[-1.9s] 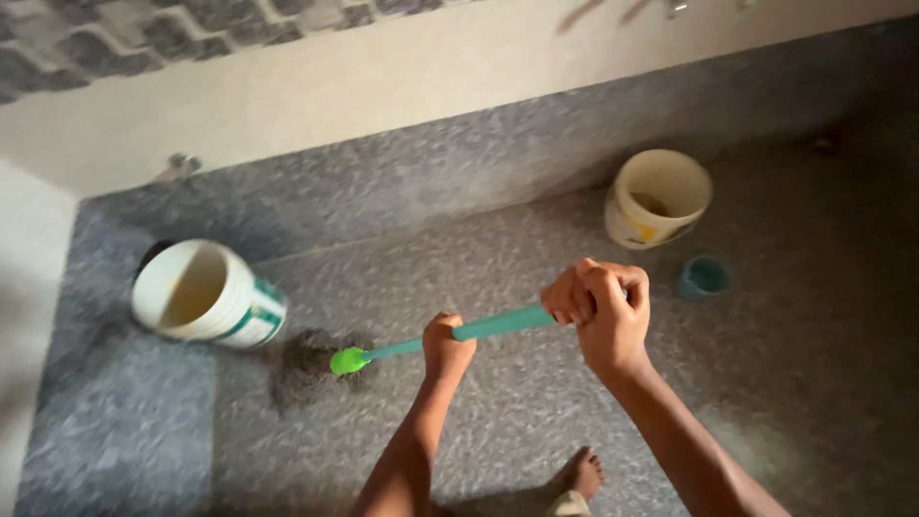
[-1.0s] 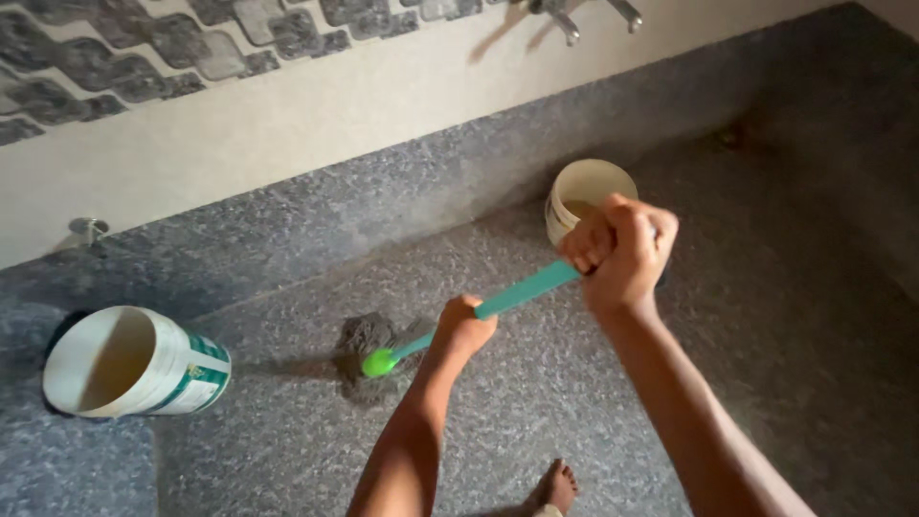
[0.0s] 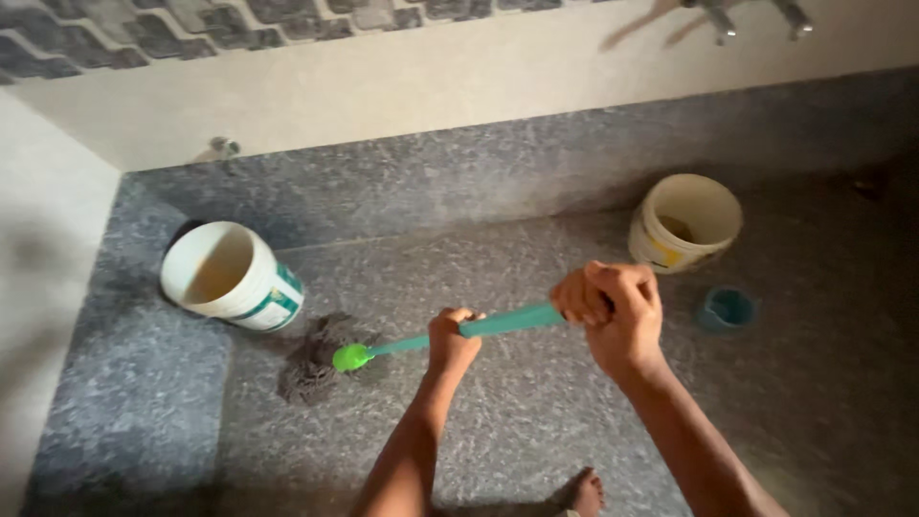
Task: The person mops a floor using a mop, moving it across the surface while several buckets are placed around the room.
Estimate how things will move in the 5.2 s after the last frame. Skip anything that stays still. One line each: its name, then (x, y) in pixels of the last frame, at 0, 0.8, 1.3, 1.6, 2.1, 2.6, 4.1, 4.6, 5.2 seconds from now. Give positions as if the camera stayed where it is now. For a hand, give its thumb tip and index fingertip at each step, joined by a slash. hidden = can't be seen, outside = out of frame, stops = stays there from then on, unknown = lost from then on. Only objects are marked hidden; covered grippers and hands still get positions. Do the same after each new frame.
string mop with teal handle: (471, 327) (600, 308) (475, 350) (413, 351) (493, 333) (601, 318) (519, 329) (598, 304) (487, 346)
left hand: (478, 320)/(473, 322) (603, 303)/(592, 309) (481, 353)/(475, 356) (419, 350)/(418, 356) (497, 315)/(491, 325) (594, 309)/(588, 316) (518, 314)/(510, 323) (591, 307)/(581, 314) (494, 341)/(489, 347)
right hand: (597, 270)/(606, 320) (806, 280)/(789, 334) (616, 290)/(609, 325) (499, 282)/(513, 320) (623, 279)/(637, 333) (805, 302)/(796, 357) (660, 303)/(661, 354) (781, 286)/(762, 334) (625, 273)/(627, 318)

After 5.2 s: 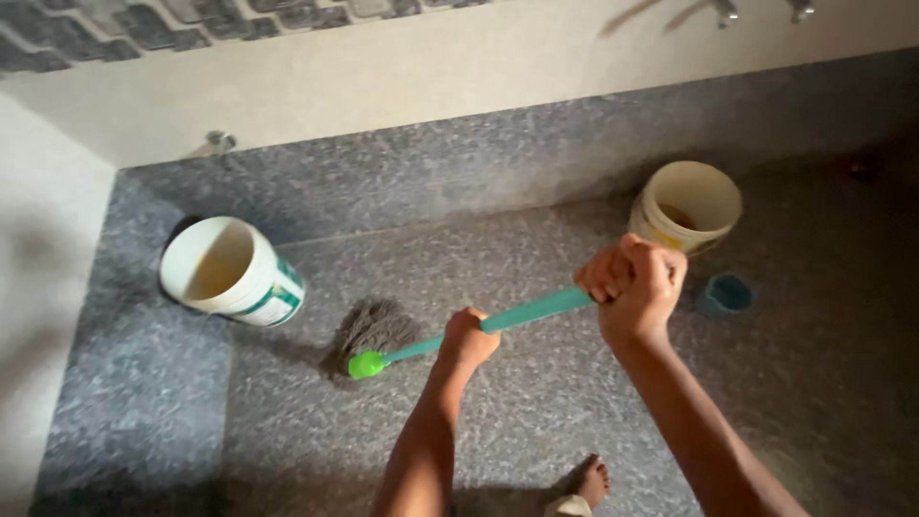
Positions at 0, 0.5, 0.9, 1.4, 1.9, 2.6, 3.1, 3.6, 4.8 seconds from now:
string mop with teal handle: (491, 325) (477, 337) (541, 299) (579, 281) (496, 319) (453, 349) (566, 311) (564, 306) (520, 312)
left hand: (496, 322)/(491, 328) (475, 334)/(470, 341) (532, 294)/(531, 299) (574, 286)/(564, 294) (499, 322)/(496, 326) (456, 338)/(451, 340) (571, 299)/(565, 282) (563, 308)/(557, 317) (523, 298)/(496, 261)
right hand: (633, 242)/(636, 287) (614, 255)/(623, 306) (687, 267)/(693, 312) (736, 239)/(724, 294) (637, 266)/(637, 310) (562, 294)/(574, 339) (718, 305)/(713, 358) (747, 271)/(744, 314) (662, 269)/(664, 326)

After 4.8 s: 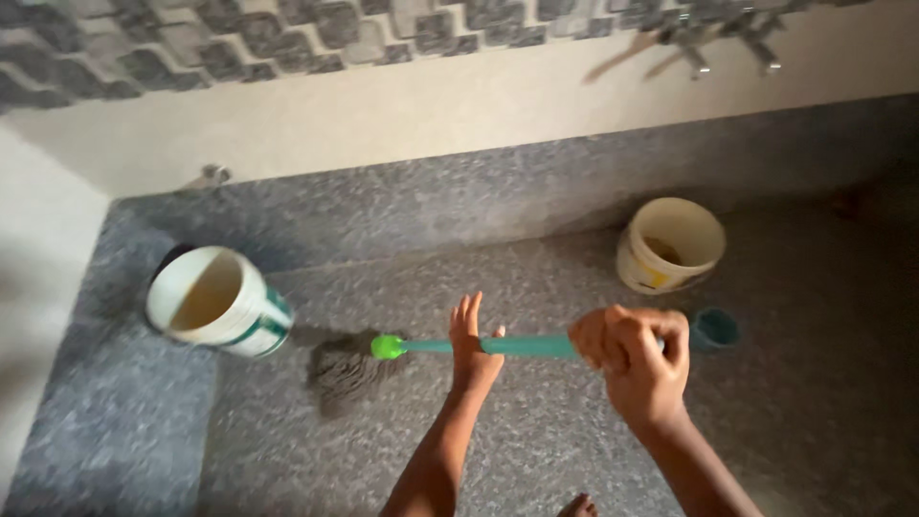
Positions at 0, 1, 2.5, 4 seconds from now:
string mop with teal handle: (494, 346) (440, 379) (495, 295) (540, 331)
left hand: (501, 330)/(475, 294) (440, 385)/(436, 385) (514, 294)/(508, 300) (553, 325)/(550, 326)
right hand: (620, 308)/(624, 364) (562, 326)/(561, 359) (516, 276)/(513, 310) (658, 266)/(680, 324)

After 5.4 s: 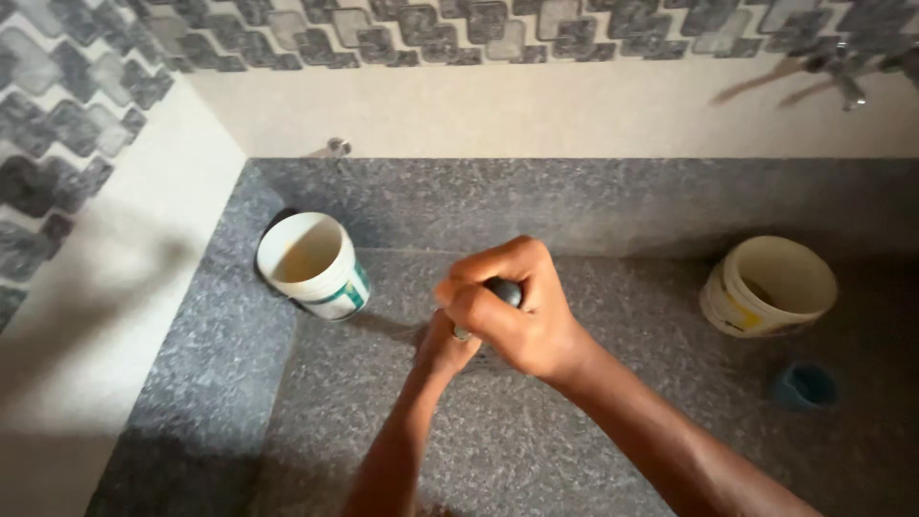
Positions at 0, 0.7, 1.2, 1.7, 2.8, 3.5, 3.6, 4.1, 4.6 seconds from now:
string mop with teal handle: (462, 330) (608, 333) (834, 368) (632, 312) (591, 338) (825, 420) (792, 412) (537, 389) (528, 387)
left hand: (485, 312)/(480, 317) (604, 335)/(592, 343) (811, 374)/(796, 377) (654, 328)/(641, 335) (585, 341)/(574, 349) (798, 415)/(775, 417) (766, 412)/(744, 414) (566, 383)/(550, 390) (544, 374)/(529, 384)
right hand: (452, 293)/(487, 321) (745, 271)/(772, 318) outside (649, 234)/(647, 258) (703, 275)/(743, 314) outside outside (589, 352)/(581, 383) (640, 347)/(661, 401)

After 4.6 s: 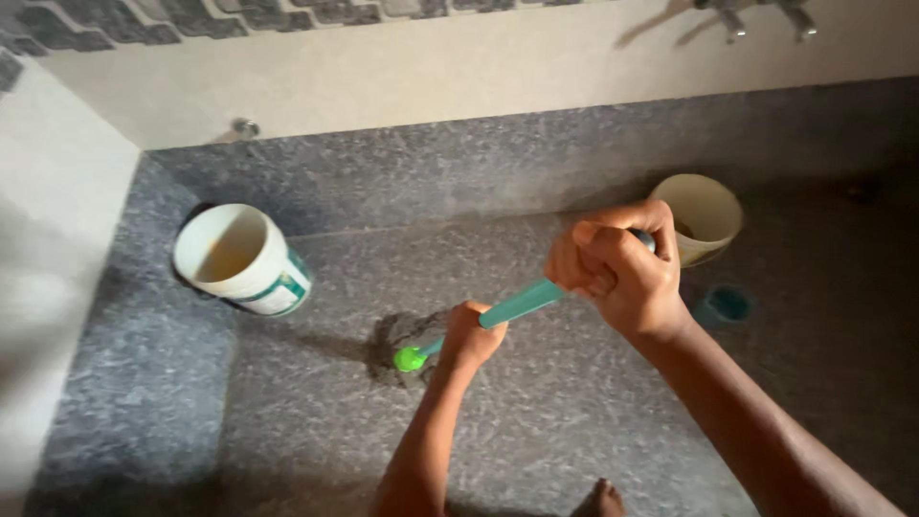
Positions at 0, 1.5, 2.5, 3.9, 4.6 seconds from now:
string mop with teal handle: (492, 316) (576, 335) (621, 343) outside outside
left hand: (505, 312)/(492, 325) (601, 317)/(593, 303) (593, 341)/(578, 352) outside outside
right hand: (591, 232)/(613, 279) (591, 290)/(604, 319) (795, 295)/(828, 337) outside outside

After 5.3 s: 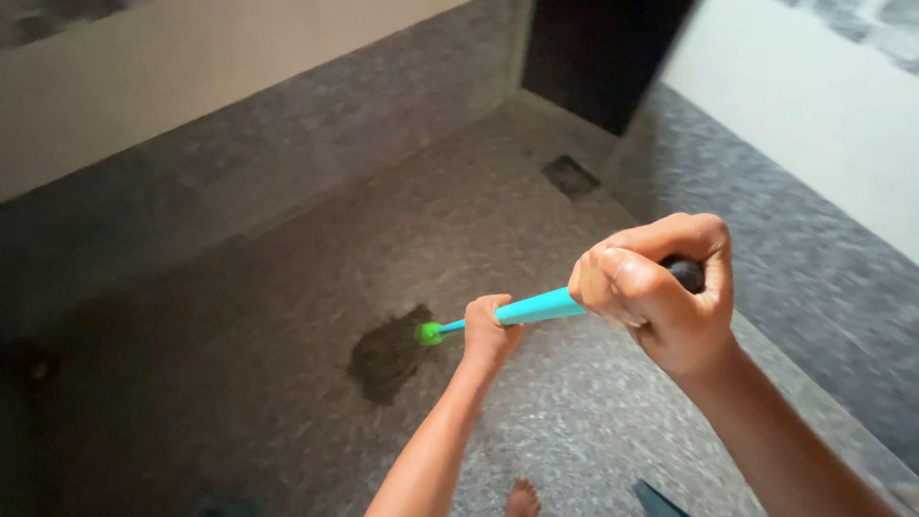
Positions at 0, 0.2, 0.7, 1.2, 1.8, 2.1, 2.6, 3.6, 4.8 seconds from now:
string mop with teal handle: (507, 314) (570, 299) (530, 288) (388, 288) (476, 289) (594, 283) (617, 283) (473, 328) (574, 325)
left hand: (515, 313)/(504, 320) (578, 306)/(568, 312) (550, 299)/(540, 306) (418, 291)/(410, 299) (492, 294)/(485, 297) (604, 293)/(599, 292) (622, 297)/(608, 301) (479, 332)/(471, 339) (560, 328)/(559, 334)
right hand: (621, 257)/(643, 310) (690, 250)/(705, 312) (597, 225)/(629, 290) (397, 229)/(432, 274) (561, 228)/(601, 276) (746, 228)/(771, 289) (836, 194)/(845, 259) (592, 219)/(616, 261) (643, 145)/(662, 173)

